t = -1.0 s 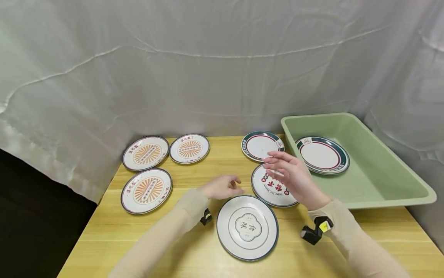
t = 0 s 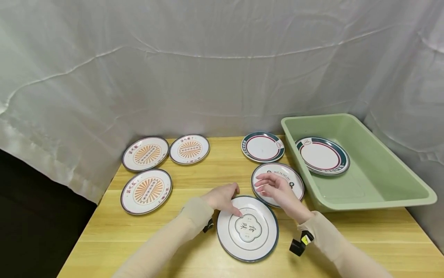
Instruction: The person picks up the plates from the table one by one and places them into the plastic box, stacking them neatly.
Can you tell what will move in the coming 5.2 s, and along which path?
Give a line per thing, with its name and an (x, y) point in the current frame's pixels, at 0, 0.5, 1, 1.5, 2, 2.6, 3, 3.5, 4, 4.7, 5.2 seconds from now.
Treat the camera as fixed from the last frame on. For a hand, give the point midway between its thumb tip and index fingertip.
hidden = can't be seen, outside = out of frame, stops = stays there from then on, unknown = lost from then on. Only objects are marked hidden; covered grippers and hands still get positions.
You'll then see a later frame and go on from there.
white plate with black flower outline: (248, 228) (247, 227) (238, 217) (232, 210) (232, 210) (228, 203) (222, 198) (222, 193) (225, 186) (229, 177) (233, 172)
left hand: (242, 204) (239, 201) (231, 195) (226, 190) (227, 192) (220, 182) (214, 180) (210, 177) (209, 174) (214, 171) (218, 168)
right hand: (261, 182) (259, 185) (257, 185) (257, 182) (255, 183) (256, 182) (254, 182) (254, 180) (260, 176) stops

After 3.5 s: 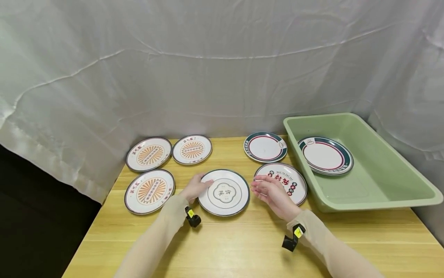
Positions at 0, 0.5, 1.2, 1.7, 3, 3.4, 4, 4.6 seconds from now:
white plate with black flower outline: (224, 193) (227, 186) (231, 177) (235, 172) (245, 178) (245, 179) stops
left hand: (213, 177) (212, 175) (216, 171) (220, 168) (225, 169) stops
right hand: (256, 180) (262, 176) (262, 175) (263, 173) (267, 163) (261, 170) (262, 176) (265, 176)

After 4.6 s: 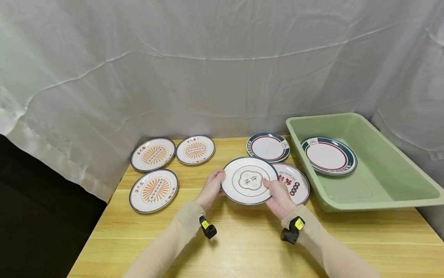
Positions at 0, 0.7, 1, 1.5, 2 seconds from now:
white plate with black flower outline: (250, 181) (255, 177) (258, 173) (266, 165) (278, 157)
left hand: (227, 171) (229, 169) (229, 166) (235, 164) (241, 163)
right hand: (267, 176) (273, 173) (277, 169) (286, 163) (299, 155)

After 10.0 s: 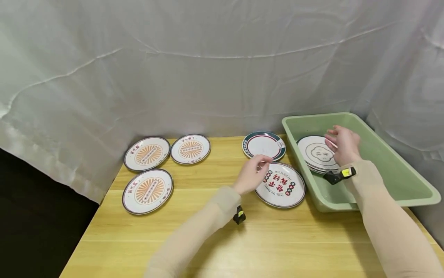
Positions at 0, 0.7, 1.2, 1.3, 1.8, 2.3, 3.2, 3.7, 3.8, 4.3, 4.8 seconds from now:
white plate with large red Chinese characters: (279, 185) (279, 185) (279, 185) (278, 185) (275, 186) (259, 190) (247, 190) (247, 190) (247, 189) (243, 188) (240, 188)
left hand: (272, 163) (254, 170) (259, 177) (259, 178) (256, 180) (242, 183) (233, 182) (232, 183) (232, 183) (229, 180) (226, 176)
right hand: (332, 128) (291, 152) (285, 162) (285, 163) (285, 163) (282, 164) (277, 171) (274, 173) stops

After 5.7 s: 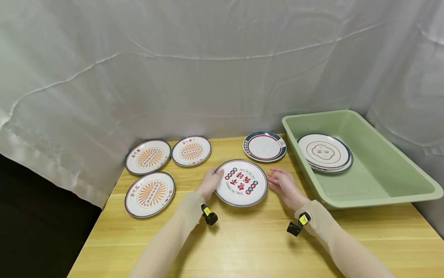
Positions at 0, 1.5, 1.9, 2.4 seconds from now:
white plate with large red Chinese characters: (241, 183) (250, 173) (251, 174) (252, 177)
right hand: (272, 173) (271, 159) (267, 166) (266, 170)

